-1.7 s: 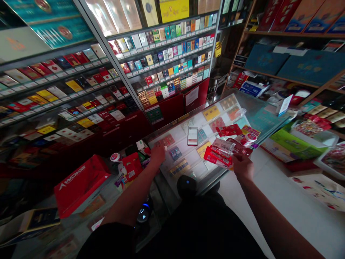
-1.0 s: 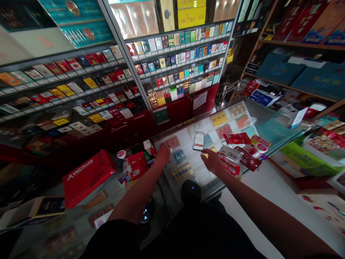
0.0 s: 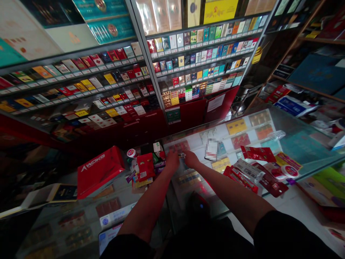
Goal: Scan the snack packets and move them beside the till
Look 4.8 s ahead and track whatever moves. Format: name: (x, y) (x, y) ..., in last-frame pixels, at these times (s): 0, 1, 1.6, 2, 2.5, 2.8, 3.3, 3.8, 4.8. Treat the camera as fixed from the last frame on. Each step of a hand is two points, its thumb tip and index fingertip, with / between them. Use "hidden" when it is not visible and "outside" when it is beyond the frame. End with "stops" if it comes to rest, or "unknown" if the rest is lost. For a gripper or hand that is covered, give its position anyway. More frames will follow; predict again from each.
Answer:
brown and white snack stick: (182, 155) (185, 159) (193, 161) (200, 166) (204, 175) (204, 178) (204, 179) (211, 179) (251, 170)
right hand: (185, 158)/(182, 152) (192, 159)/(190, 157) (200, 163)/(199, 159) (208, 169)/(206, 164) (212, 179)/(211, 173) (211, 184)/(210, 177) (213, 185)/(211, 178) (219, 183)/(218, 177) (247, 172)/(246, 169)

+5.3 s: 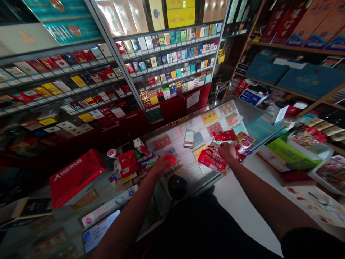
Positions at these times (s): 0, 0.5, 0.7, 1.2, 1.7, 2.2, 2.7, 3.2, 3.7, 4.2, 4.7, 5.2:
long red snack stick: hidden hidden hidden hidden hidden (153, 148) (165, 150) (167, 150) (177, 153) (178, 158) (180, 160) (181, 161)
left hand: (175, 160)/(174, 158) (174, 162)/(173, 160) (171, 163)/(171, 161) (147, 155)/(146, 146) (145, 152)/(147, 149) (150, 150)/(150, 146) (159, 151)/(156, 148) (162, 150)/(160, 149) (169, 152)/(169, 152) (171, 155)/(172, 155) stops
right hand: (219, 148)/(220, 146) (212, 146)/(213, 145) (202, 147)/(201, 145) (181, 150)/(180, 149) (175, 152)/(174, 151) (173, 152)/(171, 151) (173, 147)/(170, 147) (175, 150)/(173, 149) (182, 152)/(181, 151) (185, 158)/(186, 157) (186, 162)/(186, 160) (187, 162)/(188, 160)

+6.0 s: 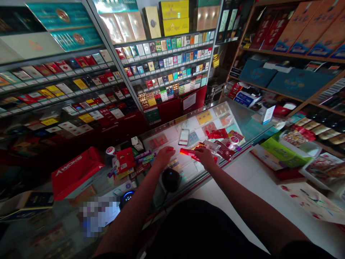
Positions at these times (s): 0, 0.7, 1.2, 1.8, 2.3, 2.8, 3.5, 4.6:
long red snack stick: (189, 153) (206, 144) (206, 142) stops
round black barcode scanner: (171, 180) (169, 173) (165, 159) (166, 160) stops
square red snack packet: (125, 159) (125, 159) (125, 159) (125, 159) (126, 159) (127, 160) (134, 144) (170, 132)
left hand: (175, 150)/(174, 150) (178, 177)/(162, 165) (173, 163)/(159, 154) (172, 168)/(158, 154) (128, 156)/(125, 154) (126, 158)/(123, 159) (131, 143)/(130, 142) (164, 137)/(161, 134)
right hand: (194, 152)/(193, 152) (211, 144)/(210, 145) (210, 140)/(211, 141) (211, 141)/(211, 142) (202, 144)/(203, 143) (191, 144)/(192, 143) (161, 143)/(160, 144) (173, 137)/(173, 135)

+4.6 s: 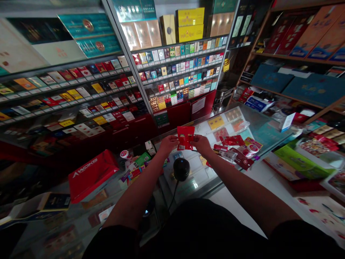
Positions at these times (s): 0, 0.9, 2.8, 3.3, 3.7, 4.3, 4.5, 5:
square red snack packet: (185, 137) (188, 145) hidden (234, 144) stops
right hand: (191, 143)/(190, 140) (193, 149)/(193, 147) unknown

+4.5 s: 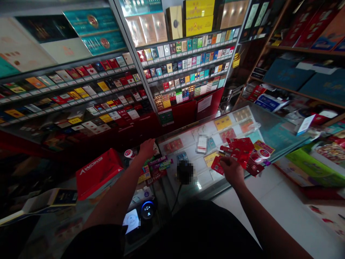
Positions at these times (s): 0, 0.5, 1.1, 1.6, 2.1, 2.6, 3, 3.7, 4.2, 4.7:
small white snack packet: (155, 147) (156, 149) (166, 143) (178, 146) (184, 144) (187, 147) (188, 151) (183, 145) (176, 137) (203, 133)
left hand: (155, 150)/(156, 140) (153, 149)/(157, 143) (161, 144)/(159, 138) (172, 147)/(170, 139) (182, 145)/(181, 135) (184, 142)/(185, 138) (185, 144)/(188, 143) (182, 148)/(181, 138) (176, 138)/(174, 129) (203, 138)/(206, 129)
right hand: (221, 161)/(221, 160) (216, 161)/(214, 160) (198, 154)/(196, 152) (191, 143)/(188, 141) (194, 148)/(192, 144) (195, 149)/(194, 152) (195, 153)/(199, 157) (194, 149)/(193, 151) (197, 151)/(196, 151) (212, 161)/(210, 161)

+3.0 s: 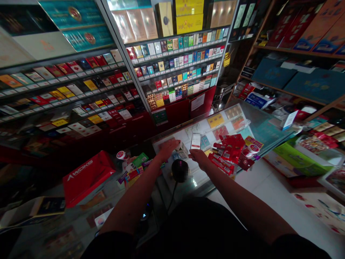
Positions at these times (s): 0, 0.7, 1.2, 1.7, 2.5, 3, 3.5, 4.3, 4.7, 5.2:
small white snack packet: (182, 150) (177, 144) (169, 136) (196, 131) (216, 130) (217, 130) (215, 134) stops
left hand: (178, 142)/(181, 142) (176, 147)/(174, 137) (169, 137)/(167, 128) (197, 136)/(199, 127) (216, 134)/(217, 128) (217, 134)/(218, 126) (212, 152)/(210, 141) (138, 164)/(136, 160) (139, 163)/(137, 159) (140, 158)/(141, 155)
right hand: (188, 151)/(193, 155) (187, 147)/(187, 150) (190, 149)/(190, 149) (205, 158)/(204, 158) (230, 169)/(227, 169) (229, 167)/(225, 167) (214, 164)/(211, 165) (201, 159)/(200, 158) (197, 153)/(195, 153) (187, 147)/(186, 147)

